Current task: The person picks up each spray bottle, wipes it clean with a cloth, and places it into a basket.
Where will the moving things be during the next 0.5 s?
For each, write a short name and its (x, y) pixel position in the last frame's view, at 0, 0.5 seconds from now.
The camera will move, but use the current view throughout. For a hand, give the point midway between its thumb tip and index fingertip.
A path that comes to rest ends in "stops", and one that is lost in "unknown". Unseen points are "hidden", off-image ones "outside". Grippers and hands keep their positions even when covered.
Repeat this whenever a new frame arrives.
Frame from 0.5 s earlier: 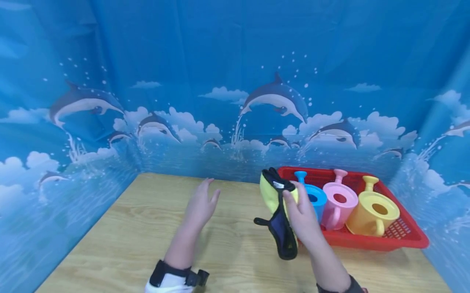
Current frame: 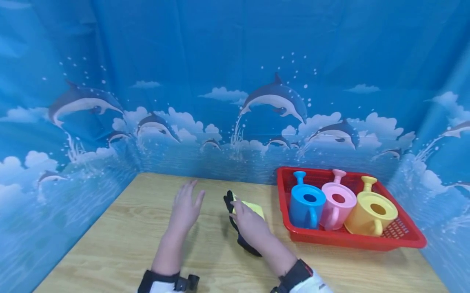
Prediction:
yellow cloth with black trim: (246, 220) (241, 233)
right hand: (230, 209) (220, 233)

